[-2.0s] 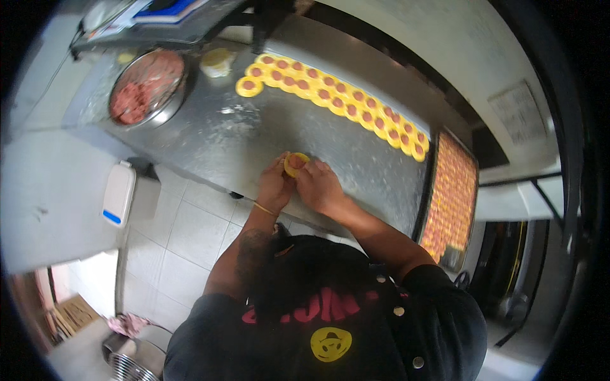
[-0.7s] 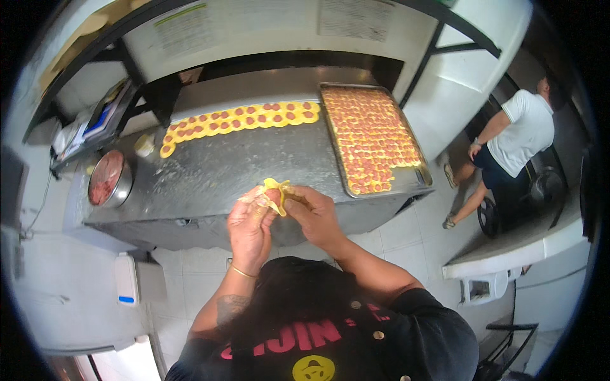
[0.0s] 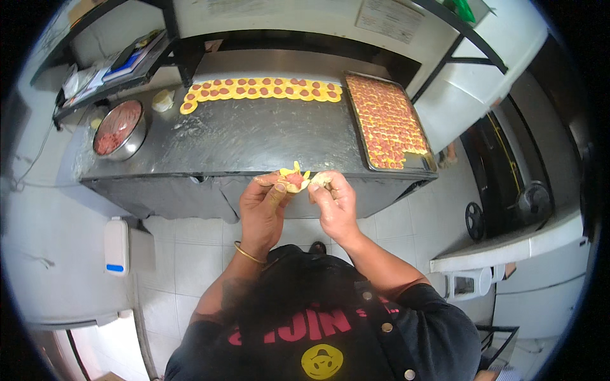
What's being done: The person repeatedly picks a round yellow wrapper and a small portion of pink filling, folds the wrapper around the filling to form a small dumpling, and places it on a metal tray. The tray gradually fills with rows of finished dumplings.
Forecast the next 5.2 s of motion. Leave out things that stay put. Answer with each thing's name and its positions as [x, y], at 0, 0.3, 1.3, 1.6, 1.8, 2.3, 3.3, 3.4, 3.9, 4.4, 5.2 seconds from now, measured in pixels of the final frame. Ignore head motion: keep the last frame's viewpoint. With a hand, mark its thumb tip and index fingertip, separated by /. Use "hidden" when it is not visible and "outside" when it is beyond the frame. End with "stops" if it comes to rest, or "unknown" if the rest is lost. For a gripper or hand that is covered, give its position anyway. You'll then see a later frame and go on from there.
yellow dumpling wrapper with pink filling: [295, 179] [325, 176] [412, 172] [412, 172] [411, 167] [396, 167] [392, 166] [392, 166] hidden hidden hidden
yellow dumpling wrapper with pink filling: [188, 107] [188, 107] [188, 107] [188, 107] [188, 107] [188, 107] [188, 107] [188, 107] [188, 107] [188, 107] [276, 142]
left hand: [281, 185]/[286, 180] [307, 179]/[318, 173] [389, 155]/[399, 163] [400, 154]/[401, 160] [400, 163]/[395, 159] [385, 158]/[382, 154] [369, 155]/[365, 152] [365, 155]/[362, 151] [266, 146]/[270, 145] [215, 157]/[218, 155] [266, 136]/[273, 130]
right hand: [308, 189]/[312, 175] [297, 184]/[313, 148] [401, 172]/[404, 161] [411, 174]/[407, 167] [409, 170]/[408, 168] [397, 171]/[399, 168] [393, 171]/[390, 160] [395, 172]/[393, 160] [343, 144]/[339, 132] [202, 110]/[203, 109] [296, 141]/[292, 135]

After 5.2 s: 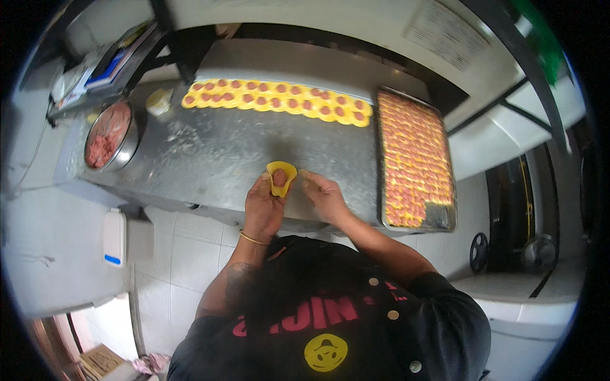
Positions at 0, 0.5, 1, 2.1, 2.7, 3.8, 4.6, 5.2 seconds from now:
yellow dumpling wrapper with pink filling: [280, 177] [398, 223] [425, 274] [415, 306] [427, 285] [430, 218] [420, 217] [410, 208]
left hand: [266, 177]/[276, 168] [399, 229]/[402, 222] [430, 282]/[432, 274] [408, 309]/[417, 300] [416, 280]/[421, 278] [425, 237]/[418, 223] [420, 235]/[419, 223] [404, 229]/[405, 220]
right hand: [303, 185]/[299, 175] [411, 230]/[406, 225] [438, 282]/[436, 274] [401, 316]/[423, 290] [419, 285]/[429, 271] [424, 224]/[423, 217] [420, 225]/[418, 213] [413, 215]/[404, 204]

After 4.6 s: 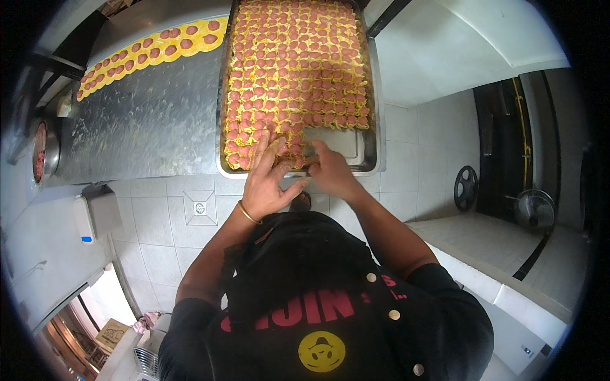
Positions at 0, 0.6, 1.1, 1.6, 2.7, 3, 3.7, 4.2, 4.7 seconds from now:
yellow dumpling wrapper with pink filling: [307, 152] [297, 140] [297, 140] hidden hidden hidden hidden hidden hidden
yellow dumpling wrapper with pink filling: [210, 39] [210, 39] [210, 39] [210, 39] [187, 112] [189, 124] [171, 210] [148, 238] [184, 224]
left hand: [299, 181]/[295, 164] [265, 175]/[263, 163] [251, 163]/[249, 156] [181, 155]/[180, 150] [178, 110]/[187, 100] [175, 124]/[178, 111] [155, 227]/[152, 221] [131, 254]/[130, 250] [160, 227]/[171, 220]
right hand: [314, 163]/[313, 145] [307, 149]/[296, 134] [315, 152]/[307, 137] [298, 134]/[294, 116] [205, 125]/[202, 111] [197, 120]/[193, 111] [177, 204]/[172, 205] [157, 261]/[159, 258] [144, 244]/[157, 206]

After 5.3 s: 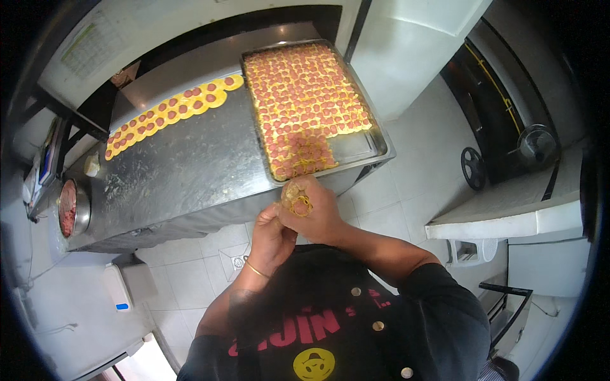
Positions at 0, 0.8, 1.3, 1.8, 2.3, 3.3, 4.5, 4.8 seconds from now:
yellow dumpling wrapper with pink filling: [300, 205] [339, 149] [329, 150] hidden hidden hidden hidden hidden
yellow dumpling wrapper with pink filling: [212, 98] [212, 98] [212, 98] [212, 98] [218, 113] [243, 140] [205, 141] [221, 139]
left hand: [286, 206]/[289, 203] [295, 139]/[299, 138] [262, 175]/[266, 170] [203, 167]/[211, 163] [217, 150]/[222, 144] [226, 150]/[229, 142] [199, 148]/[198, 144] [206, 145]/[216, 138]
right hand: [277, 209]/[287, 188] [334, 153]/[336, 143] [329, 154]/[332, 148] [292, 131]/[293, 125] [228, 125]/[228, 118] [247, 131]/[240, 130] [222, 156]/[226, 145] [220, 157]/[231, 116]

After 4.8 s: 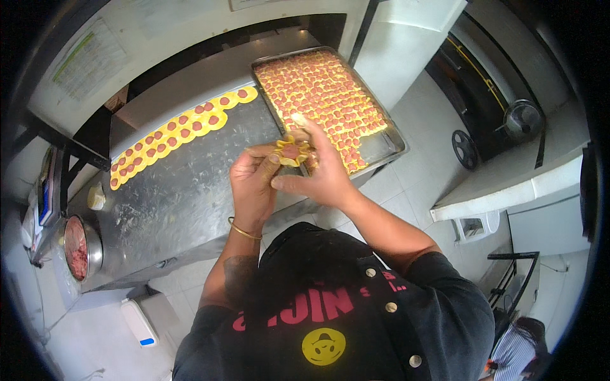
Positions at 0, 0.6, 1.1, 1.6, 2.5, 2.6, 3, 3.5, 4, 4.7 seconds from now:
yellow dumpling wrapper with pink filling: [291, 151] [352, 153] [382, 174] [358, 155] [350, 155] [350, 155] hidden hidden hidden hidden
yellow dumpling wrapper with pink filling: [243, 94] [243, 94] [243, 94] [243, 94] [243, 94] [243, 94] [243, 94] [245, 135] [245, 163] [317, 172]
left hand: [272, 158]/[278, 150] [339, 164]/[341, 154] [355, 167]/[369, 163] [332, 155]/[328, 152] [298, 189]/[292, 183] [285, 191]/[280, 186] [232, 169]/[237, 166] [252, 156]/[256, 151] [233, 165]/[234, 155] [301, 184]/[296, 174]
right hand: [283, 170]/[293, 128] [329, 160]/[338, 144] [375, 182]/[371, 168] [360, 158]/[357, 149] [358, 159]/[356, 150] [363, 158]/[362, 150] [273, 124]/[267, 116] [255, 143]/[254, 137] [263, 166]/[256, 159] [320, 175]/[311, 169]

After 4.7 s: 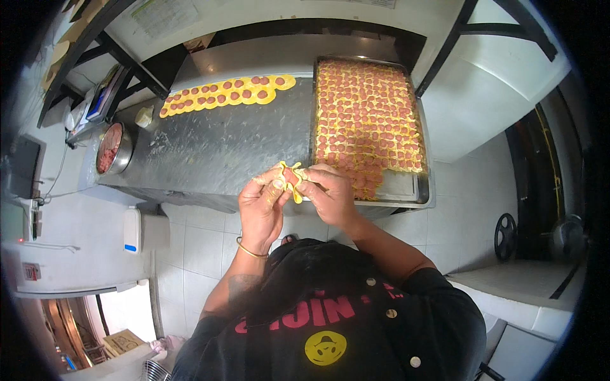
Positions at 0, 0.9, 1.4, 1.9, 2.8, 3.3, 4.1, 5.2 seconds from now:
yellow dumpling wrapper with pink filling: [292, 178] [276, 158] [302, 175] [375, 198] [380, 189] [379, 189] [375, 190] hidden
yellow dumpling wrapper with pink filling: [280, 81] [280, 81] [280, 81] [280, 81] [280, 81] [280, 81] [280, 81] [270, 144]
left hand: [278, 181]/[279, 171] [262, 157]/[270, 149] [296, 176]/[305, 170] [346, 190]/[362, 182] [321, 184]/[325, 178] [306, 193]/[303, 183] [298, 187]/[291, 176] [277, 155]/[281, 148]
right hand: [302, 182]/[298, 174] [256, 157]/[280, 118] [286, 176]/[308, 146] [353, 198]/[364, 186] [377, 194]/[382, 186] [376, 194]/[382, 190] [375, 195]/[380, 180] [273, 150]/[275, 142]

